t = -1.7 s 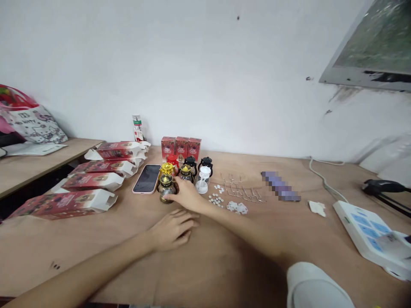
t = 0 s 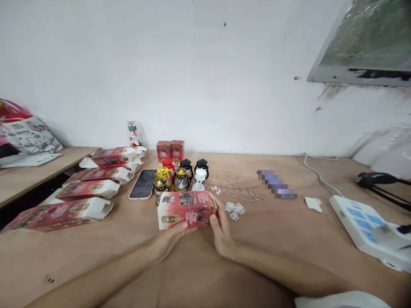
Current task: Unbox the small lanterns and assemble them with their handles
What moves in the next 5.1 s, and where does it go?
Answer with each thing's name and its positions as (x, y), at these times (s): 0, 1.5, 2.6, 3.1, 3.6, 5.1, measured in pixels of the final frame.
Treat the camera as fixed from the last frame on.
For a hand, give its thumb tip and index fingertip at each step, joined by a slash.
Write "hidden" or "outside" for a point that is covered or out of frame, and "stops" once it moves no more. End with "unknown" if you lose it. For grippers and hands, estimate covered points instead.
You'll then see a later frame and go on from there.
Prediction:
red lantern box: (187, 210) (88, 175) (187, 159) (191, 171) (189, 181) hidden
white mini lantern: hidden (204, 173) (191, 204) stops
left hand: (188, 223)/(199, 214) (120, 178)/(136, 165) (182, 164)/(186, 144) (188, 172)/(197, 155) (190, 185)/(183, 174) unknown
right hand: (212, 214)/(207, 193) (227, 160)/(224, 166) (215, 157)/(214, 171) (209, 172)/(200, 162) (224, 182)/(204, 176) (198, 204)/(191, 196)

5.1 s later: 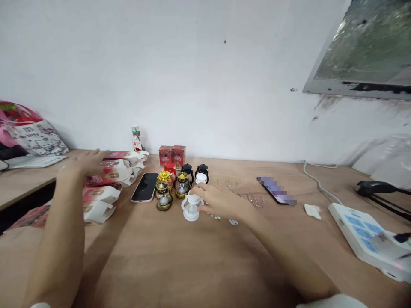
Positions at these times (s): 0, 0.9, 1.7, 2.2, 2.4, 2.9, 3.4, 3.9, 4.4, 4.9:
white mini lantern: (191, 206) (195, 162) (194, 165) (196, 165) (196, 163) (195, 164) (206, 180) (211, 177) (201, 167) (173, 152)
thin wire lantern handle: hidden hidden (214, 167) (209, 169) (220, 159) (220, 166) (222, 168) (230, 164) (229, 158) (234, 182)
right hand: (198, 208)/(191, 199) (201, 176)/(209, 166) (228, 164)/(220, 171) (210, 172)/(211, 179) (224, 163)/(221, 165) (224, 166)/(222, 168) (219, 159)/(222, 166) (222, 162)/(227, 165) (236, 150)/(238, 155) (236, 178)/(237, 180)

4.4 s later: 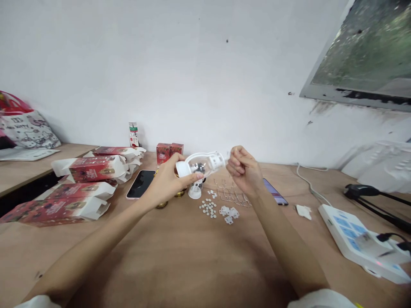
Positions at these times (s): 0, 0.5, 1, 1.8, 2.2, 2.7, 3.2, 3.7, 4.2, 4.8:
white mini lantern: (200, 165) (172, 149) (177, 159) (196, 178) (195, 175) (195, 176) (194, 176) (192, 174) (193, 175) (192, 172)
thin wire lantern handle: (228, 157) (230, 182) (228, 183) hidden hidden hidden hidden hidden hidden hidden
small white battery cover: hidden hidden (178, 158) (201, 178) (199, 174) (200, 175) (200, 175) (197, 174) (198, 174) (211, 174)
left hand: (202, 173)/(187, 167) (181, 156)/(161, 144) (186, 167)/(180, 154) (197, 184)/(200, 173) (190, 184)/(194, 171) (192, 185)/(196, 172) (190, 185)/(195, 172) (192, 182)/(193, 171) (193, 183)/(193, 173) (189, 179)/(189, 168)
right hand: (234, 150)/(237, 154) (232, 177)/(234, 180) (231, 183)/(235, 185) (204, 175)/(204, 179) (218, 170)/(219, 173) (221, 181)/(211, 181) (216, 181)/(208, 181) (201, 180)/(198, 179) (205, 179)/(200, 183) (216, 176)/(215, 182)

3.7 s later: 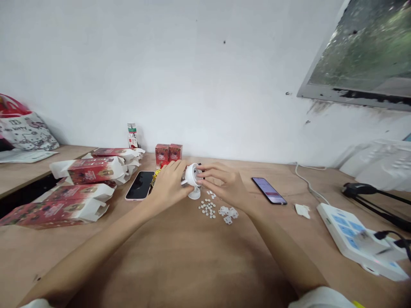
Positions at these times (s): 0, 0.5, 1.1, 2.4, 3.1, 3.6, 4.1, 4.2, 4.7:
small white battery cover: (195, 175) (196, 175) (209, 175) hidden hidden hidden hidden hidden hidden
left hand: (191, 183)/(191, 172) (192, 184)/(191, 174) (187, 180)/(188, 169) (194, 186)/(195, 175) (192, 189)/(194, 178) (193, 190)/(192, 182) stops
right hand: (200, 181)/(196, 180) (203, 180)/(198, 184) (215, 177)/(213, 183) (202, 178)/(199, 181) (202, 180)/(201, 186) (199, 179)/(199, 181) (201, 180)/(200, 183) (201, 180)/(200, 184) (203, 182)/(202, 185)

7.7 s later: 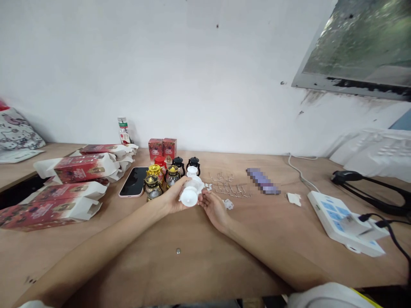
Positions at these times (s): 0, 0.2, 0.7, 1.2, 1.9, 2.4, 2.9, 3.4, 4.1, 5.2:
white mini lantern: hidden (192, 191) (203, 192) (176, 187) (168, 186) (170, 190) stops
white mini lantern: (192, 172) (192, 172) (192, 172) (192, 172) (192, 172) (192, 172) (192, 172) (192, 172) (192, 172) (187, 180)
right hand: (204, 192)/(204, 194) (203, 193)/(201, 197) (192, 210)/(189, 212) (177, 253)/(180, 249) (191, 201)/(193, 195) (217, 200)/(213, 202) (223, 207)/(217, 202) (195, 205)/(194, 195) (198, 202)/(196, 202) (190, 187)/(195, 180)

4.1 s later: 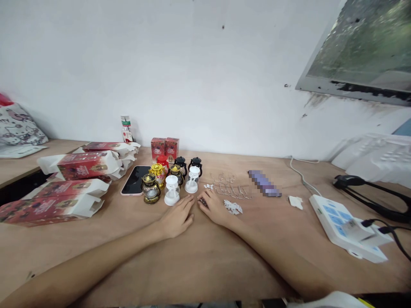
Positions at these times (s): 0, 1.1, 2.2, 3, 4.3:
white mini lantern: (171, 190) (171, 190) (171, 190) (168, 190) (189, 177)
white mini lantern: (193, 180) (190, 179) (202, 169) (199, 169) (199, 169)
left hand: (191, 215)/(196, 201) (191, 215)/(194, 202) (191, 214)/(195, 202) (191, 216)/(195, 213) (191, 217)/(198, 209)
right hand: (200, 202)/(198, 202) (192, 187)/(197, 180) (197, 174)/(204, 166) (161, 196)/(159, 184) (180, 146)/(177, 140)

